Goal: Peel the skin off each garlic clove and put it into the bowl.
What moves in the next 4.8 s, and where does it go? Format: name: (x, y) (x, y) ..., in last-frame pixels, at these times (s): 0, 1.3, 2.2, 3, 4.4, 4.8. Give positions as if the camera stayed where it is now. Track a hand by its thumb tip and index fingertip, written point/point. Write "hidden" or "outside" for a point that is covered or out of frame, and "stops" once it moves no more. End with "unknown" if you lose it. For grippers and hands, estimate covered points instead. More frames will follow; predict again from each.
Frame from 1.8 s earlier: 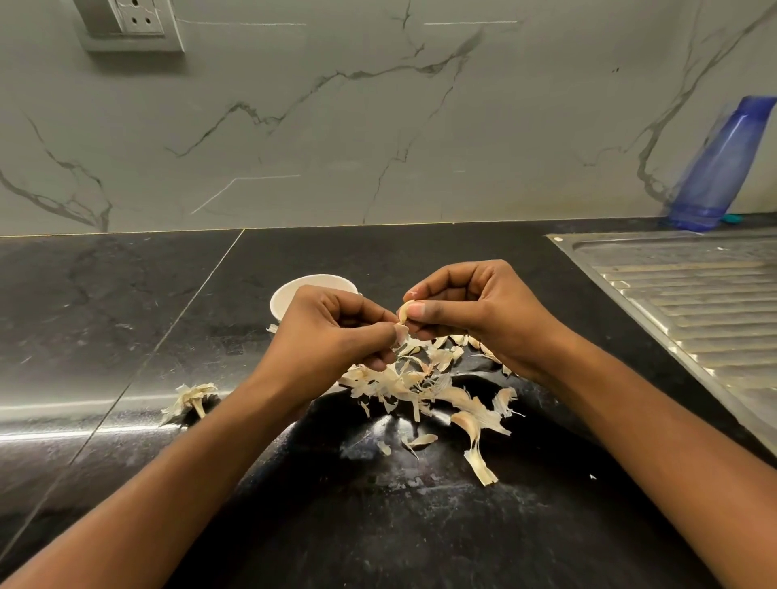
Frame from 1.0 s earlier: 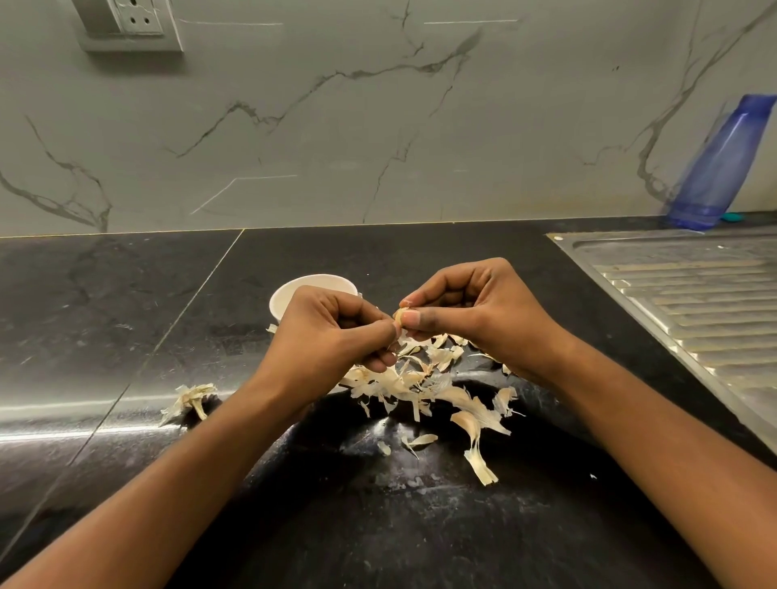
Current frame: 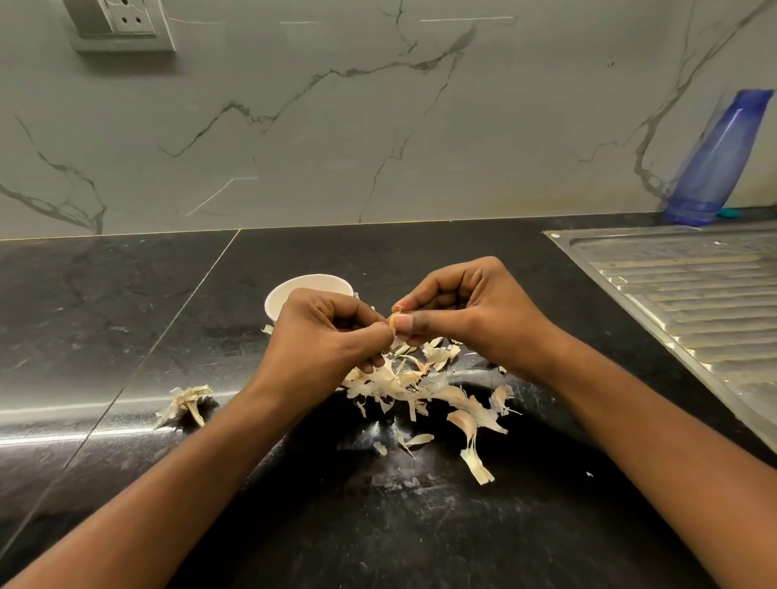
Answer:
small garlic clove: (393, 322) (394, 323) (401, 312) (399, 310) stops
left hand: (382, 333)/(387, 341) (385, 333)/(388, 343) (377, 320)/(379, 327) (381, 331)/(394, 329) (374, 321)/(386, 326) (376, 321)/(387, 327)
right hand: (406, 324)/(402, 309) (407, 323)/(403, 312) (415, 314)/(400, 302) (415, 306)/(410, 295) (411, 304)/(403, 297) (411, 304)/(396, 300)

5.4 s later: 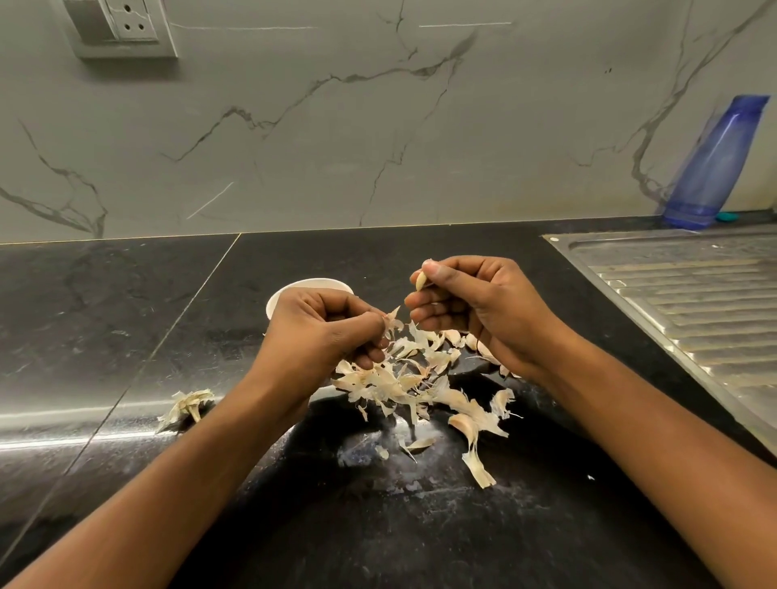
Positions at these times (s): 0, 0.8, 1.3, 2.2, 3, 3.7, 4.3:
small garlic clove: (420, 281) (409, 299) (402, 311) (397, 316) (414, 289) (347, 292) hidden
left hand: (375, 328)/(382, 333) (383, 340)/(397, 343) (385, 332)/(389, 323) (386, 328)/(395, 333) (377, 329)/(376, 338) (389, 365)/(395, 364) (385, 344)/(395, 347)
right hand: (431, 271)/(415, 287) (413, 311)/(403, 311) (418, 310)/(404, 302) (416, 318)/(401, 307) (427, 282)/(413, 289) (357, 297)/(355, 287) (457, 284)/(451, 277)

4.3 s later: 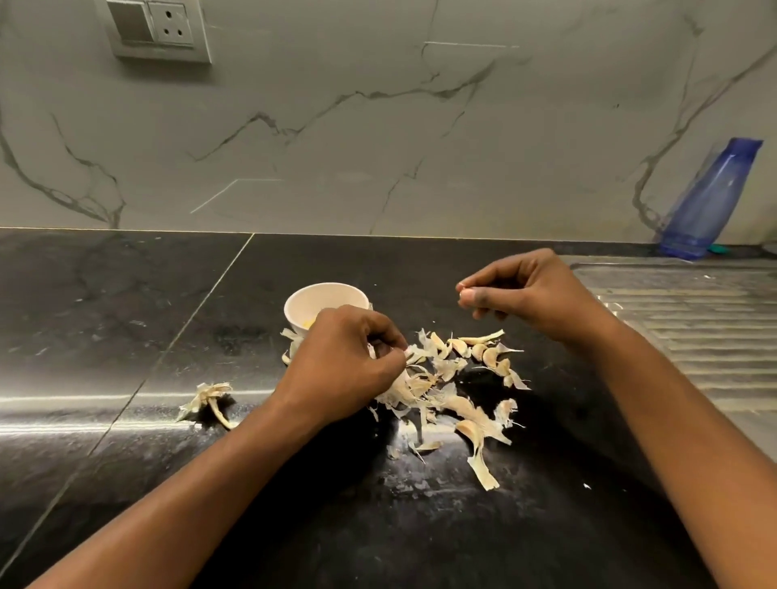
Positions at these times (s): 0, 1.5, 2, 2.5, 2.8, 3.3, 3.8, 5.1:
slender garlic clove: hidden (418, 330) (411, 334) (406, 326) (421, 299) (434, 290) (446, 288) (408, 333)
left hand: (399, 350)/(408, 353) (404, 325)/(412, 327) (405, 330)/(408, 334) (392, 324)/(401, 330) (396, 326)/(403, 333) (396, 328)/(397, 334) (397, 344)/(399, 339) (395, 337)/(401, 344)
right hand: (469, 297)/(463, 290) (429, 341)/(418, 315) (425, 341)/(416, 325) (420, 334)/(412, 316) (432, 313)/(422, 296) (449, 296)/(432, 282) (457, 281)/(441, 280) (427, 337)/(416, 328)

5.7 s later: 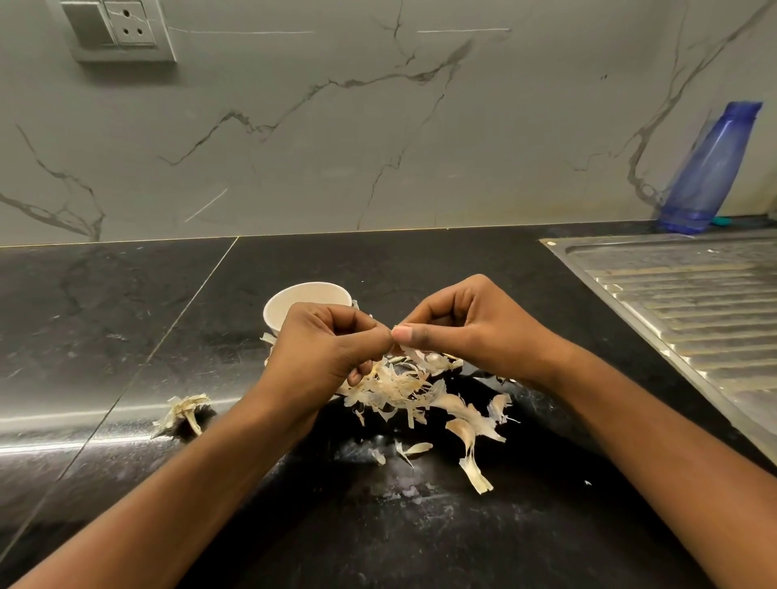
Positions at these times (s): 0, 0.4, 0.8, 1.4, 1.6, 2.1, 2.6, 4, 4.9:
slender garlic clove: (399, 322) (406, 316) (420, 286) (402, 316) (394, 311) (396, 308) (399, 328) (417, 291) (395, 325)
left hand: (390, 340)/(388, 350) (380, 339)/(386, 345) (367, 321)/(371, 330) (396, 331)/(396, 324) (391, 328)/(388, 320) (390, 325)/(384, 319) (381, 335)/(388, 340) (373, 322)/(376, 328) (377, 330)/(386, 334)
right hand: (404, 330)/(398, 337) (418, 299)/(410, 307) (436, 272)/(423, 286) (416, 301)/(406, 317) (412, 324)/(397, 310) (417, 316)/(399, 308) (417, 330)/(400, 320) (434, 286)/(416, 276) (413, 327)/(400, 314)

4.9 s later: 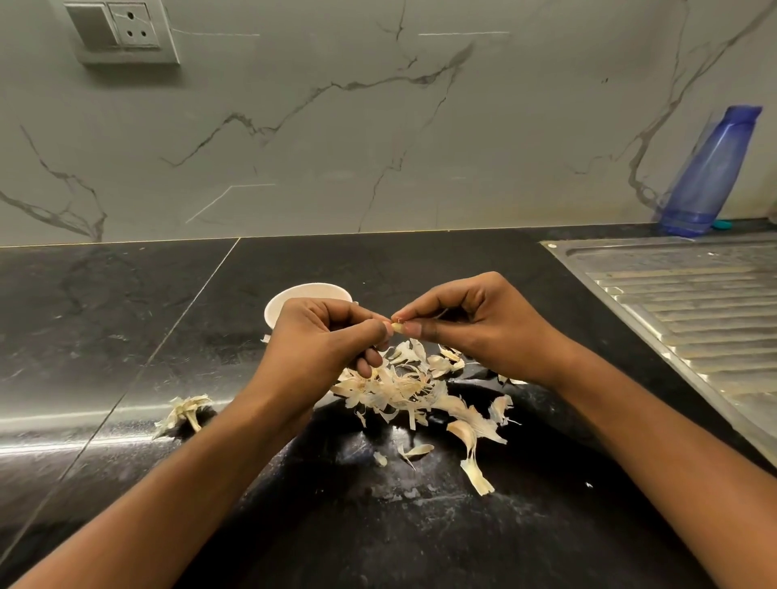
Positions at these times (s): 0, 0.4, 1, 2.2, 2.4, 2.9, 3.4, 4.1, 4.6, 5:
slender garlic clove: (397, 327) (397, 321) (397, 315) (394, 324) (392, 325) (392, 325) (406, 304) (402, 308) (393, 325) (392, 330)
left hand: (379, 331)/(387, 336) (381, 328)/(387, 338) (374, 333)/(378, 345) (387, 327)/(389, 328) (382, 328)/(386, 329) (380, 328)/(385, 334) (374, 320)/(381, 332) (389, 321)/(392, 315) (390, 326)/(375, 349) (386, 331)/(374, 353)
right hand: (415, 328)/(402, 316) (417, 322)/(403, 309) (416, 318)/(395, 290) (415, 329)/(401, 311) (413, 330)/(399, 313) (412, 329)/(397, 312) (421, 307)/(410, 296) (425, 306)/(412, 296) (413, 328)/(410, 321) (405, 329)/(403, 322)

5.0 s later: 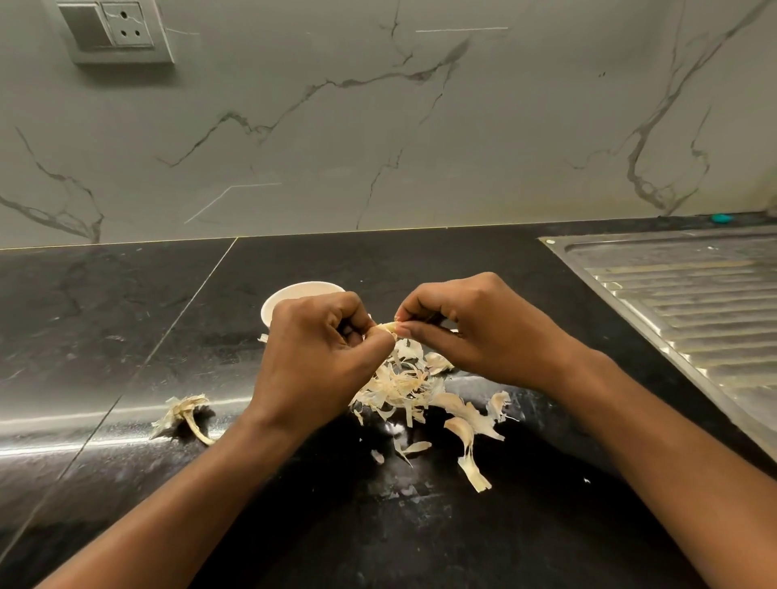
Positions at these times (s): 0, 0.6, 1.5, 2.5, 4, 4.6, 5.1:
slender garlic clove: (388, 328) (407, 306) (331, 282) hidden hidden hidden hidden
plump garlic clove: (446, 340) (446, 340) (446, 340) (446, 340) (398, 328) (397, 320) (390, 319)
left hand: (382, 329)/(370, 350) (394, 344)/(395, 351) (384, 335)/(386, 351) (394, 344)/(394, 349) (389, 333)/(395, 335) (392, 325)/(391, 322) (391, 321)/(384, 322)
right hand: (401, 327)/(399, 319) (422, 310)/(419, 293) (351, 281)/(345, 279) (447, 323)/(445, 321) (415, 336)/(406, 325) (412, 328)/(407, 314) (407, 329)/(399, 317)

